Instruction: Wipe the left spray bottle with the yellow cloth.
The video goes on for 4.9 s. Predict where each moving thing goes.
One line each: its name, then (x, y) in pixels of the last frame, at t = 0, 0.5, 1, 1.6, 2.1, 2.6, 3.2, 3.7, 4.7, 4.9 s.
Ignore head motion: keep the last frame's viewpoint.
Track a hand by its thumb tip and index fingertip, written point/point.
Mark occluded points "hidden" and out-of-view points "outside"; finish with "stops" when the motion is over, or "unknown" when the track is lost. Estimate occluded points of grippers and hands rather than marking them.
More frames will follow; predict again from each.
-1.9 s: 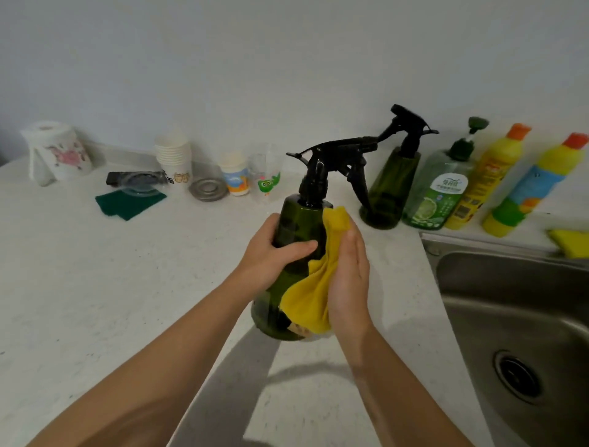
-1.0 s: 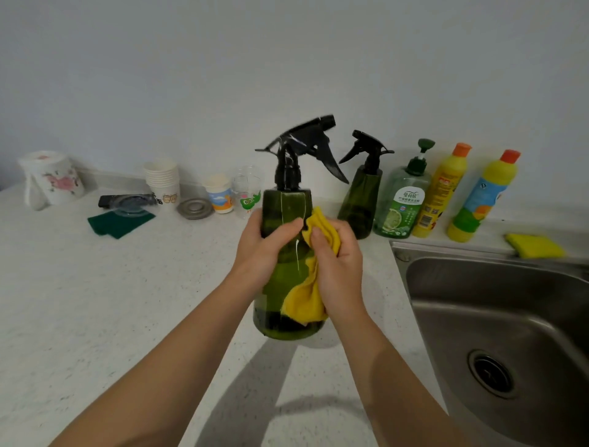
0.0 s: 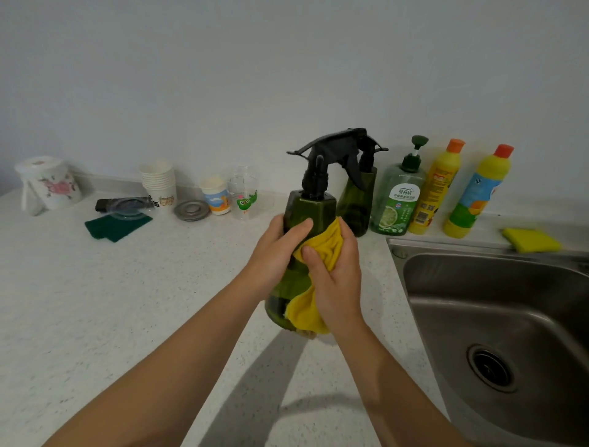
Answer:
dark green spray bottle: (304, 236) (305, 250) (290, 260) (304, 262) (317, 258) (328, 262) (325, 251) (294, 204) (311, 242) (307, 247)
yellow cloth: (315, 277) (325, 275) (311, 301) (322, 271) (332, 319) (348, 285) (346, 299) (326, 287) (342, 252) (338, 257)
left hand: (313, 214)/(311, 209) (313, 231)/(307, 208) (296, 238)/(285, 223) (304, 250)/(306, 238) (316, 247)/(317, 241) (345, 280)/(338, 255) (343, 270)/(330, 246) (317, 205)/(298, 193) (333, 251)/(314, 212) (325, 250)/(308, 219)
right hand: (302, 246)/(330, 210) (328, 225)/(325, 210) (313, 259)/(313, 243) (320, 232)/(330, 215) (326, 283)/(334, 260) (343, 250)/(348, 230) (344, 258)/(345, 241) (308, 263)/(325, 222) (329, 201)/(338, 197) (327, 208)/(332, 202)

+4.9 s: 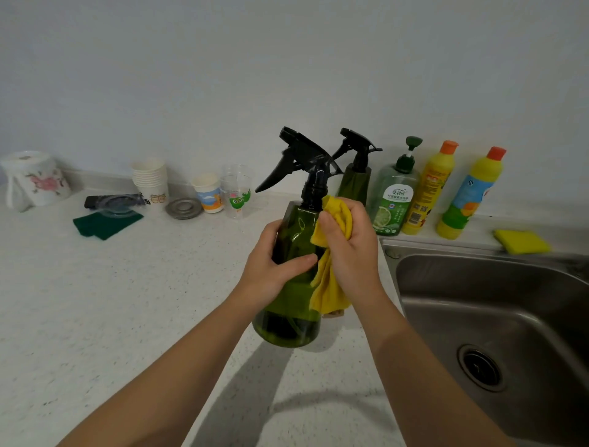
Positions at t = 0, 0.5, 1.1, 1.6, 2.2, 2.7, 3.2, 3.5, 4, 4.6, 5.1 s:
dark green spray bottle: (298, 247) (294, 247) (300, 275) (319, 275) (327, 268) (339, 268) (357, 273) (360, 272) (350, 258) (306, 222) (289, 259)
yellow cloth: (329, 258) (315, 301) (324, 287) (338, 291) (345, 290) (350, 317) (378, 292) (380, 325) (372, 314) (333, 298) (311, 281)
left hand: (317, 250)/(299, 219) (311, 250)/(291, 217) (310, 268)/(304, 245) (326, 263)/(323, 239) (327, 258)/(326, 247) (330, 258)/(330, 245) (362, 280)/(350, 268) (374, 300)/(361, 263) (367, 279)/(351, 261) (322, 253)/(304, 222) (307, 288)/(291, 246)
right hand: (319, 209)/(324, 202) (316, 246)/(310, 232) (325, 240)/(327, 230) (332, 252)/(341, 233) (332, 262)/(345, 228) (339, 280)/(355, 255) (373, 250)/(380, 240) (374, 283)/(376, 275) (362, 275)/(366, 256) (328, 249)/(326, 236) (303, 239)/(308, 219)

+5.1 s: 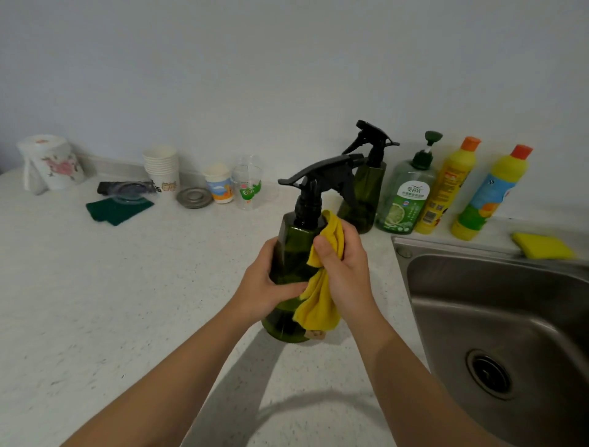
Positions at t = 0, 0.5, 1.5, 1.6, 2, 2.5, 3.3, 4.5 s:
dark green spray bottle: (298, 253) (300, 263) (334, 266) (341, 267) (343, 268) (346, 267) (339, 283) (354, 275)
yellow cloth: (320, 277) (322, 289) (341, 314) (354, 299) (359, 300) (348, 344) (370, 267) (411, 270)
left hand: (316, 284)/(301, 240) (301, 269)/(302, 241) (323, 268)/(322, 257) (321, 270)/(329, 261) (338, 271)/(348, 262) (334, 268)/(340, 259) (341, 259)/(345, 248) (374, 272)/(364, 236)
right hand: (314, 234)/(320, 213) (322, 246)/(321, 228) (337, 285)/(349, 254) (346, 269)/(365, 241) (350, 273)/(367, 244) (334, 320)/(353, 297) (359, 215)/(366, 219) (434, 220)/(421, 221)

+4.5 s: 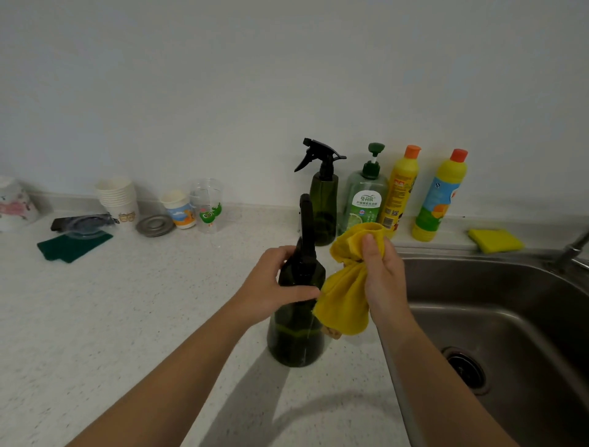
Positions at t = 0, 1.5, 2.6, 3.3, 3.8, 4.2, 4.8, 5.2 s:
dark green spray bottle: (299, 290) (258, 291) (262, 290) (260, 288) (262, 286) (259, 290) (256, 288) (258, 285)
yellow cloth: (348, 280) (281, 247) (286, 263) (306, 302) (338, 354) (337, 349) stops
left hand: (318, 285)/(307, 250) (272, 276)/(263, 247) (271, 283)/(266, 250) (256, 282)/(255, 256) (262, 296)/(251, 268) (281, 295)/(260, 260) (281, 293)/(267, 256) (282, 306)/(266, 256)
right hand: (365, 230)/(352, 232) (284, 197)/(285, 198) (267, 206)/(293, 212) (295, 251)/(299, 251) (315, 332)/(328, 295) (274, 230)/(284, 196) (237, 218)/(256, 223) (243, 222)/(285, 181)

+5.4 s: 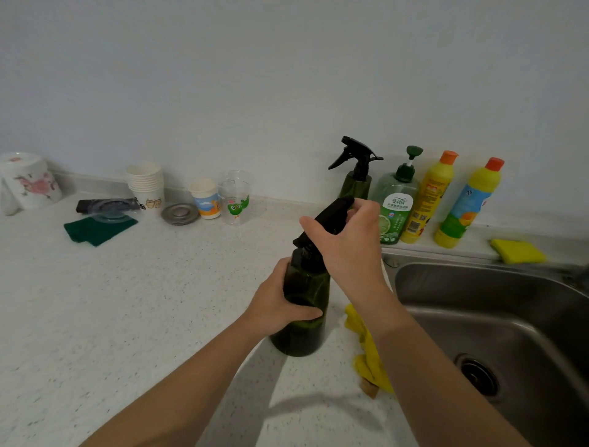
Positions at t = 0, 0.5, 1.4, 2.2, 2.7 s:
dark green spray bottle: (306, 282) (306, 279) (306, 283) (297, 260) (298, 201)
left hand: (324, 307)/(307, 260) (322, 307)/(307, 259) (321, 309)/(307, 259) (301, 308)/(283, 267) (298, 238)/(283, 211)
right hand: (298, 216)/(341, 200) (303, 223)/(300, 186) (315, 233)/(295, 211) (295, 298)/(310, 264) (294, 228)/(310, 210)

